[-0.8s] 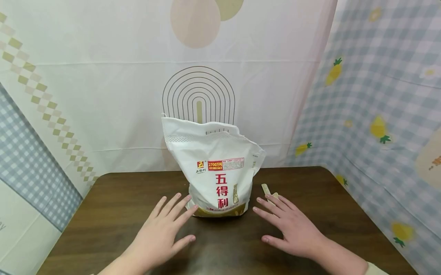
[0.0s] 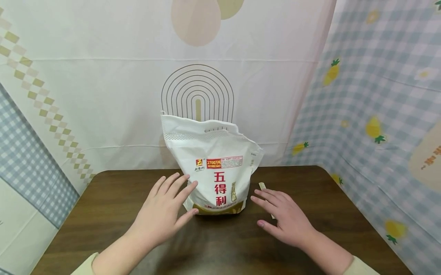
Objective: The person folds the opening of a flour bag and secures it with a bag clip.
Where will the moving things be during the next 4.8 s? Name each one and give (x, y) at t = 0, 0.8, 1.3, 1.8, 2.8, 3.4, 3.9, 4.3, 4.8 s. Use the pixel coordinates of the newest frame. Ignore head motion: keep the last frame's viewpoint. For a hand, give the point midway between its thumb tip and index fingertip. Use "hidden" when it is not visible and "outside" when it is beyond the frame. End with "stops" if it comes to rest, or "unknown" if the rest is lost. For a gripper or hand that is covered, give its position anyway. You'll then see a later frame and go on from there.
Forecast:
left hand: (199, 197) (204, 183) (210, 169) (228, 134) (233, 135) (228, 142) (227, 137) (226, 139) (226, 141)
right hand: (255, 209) (260, 192) (260, 182) (265, 159) (255, 151) (254, 160) (248, 163) (246, 157) (248, 157)

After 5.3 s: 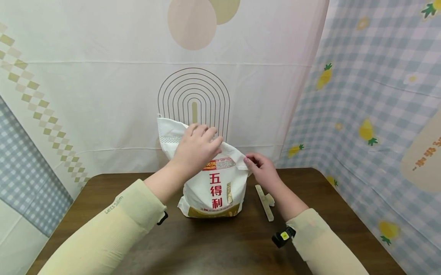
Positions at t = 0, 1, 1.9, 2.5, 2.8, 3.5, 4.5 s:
cream bag clip: (265, 202) (265, 202) (265, 201) (265, 200) (265, 188) (267, 173) (269, 153)
right hand: (245, 159) (266, 186) (269, 194) (268, 197) (271, 186) (272, 169) (276, 156)

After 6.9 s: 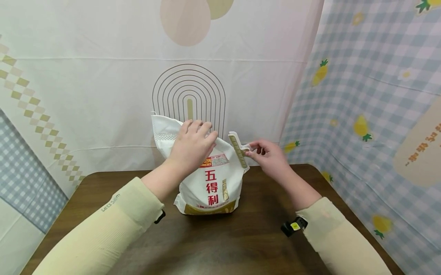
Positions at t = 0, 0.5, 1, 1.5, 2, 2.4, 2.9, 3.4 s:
cream bag clip: (239, 150) (235, 152) (233, 153) stops
right hand: (247, 151) (244, 154) (241, 156) (239, 156) stops

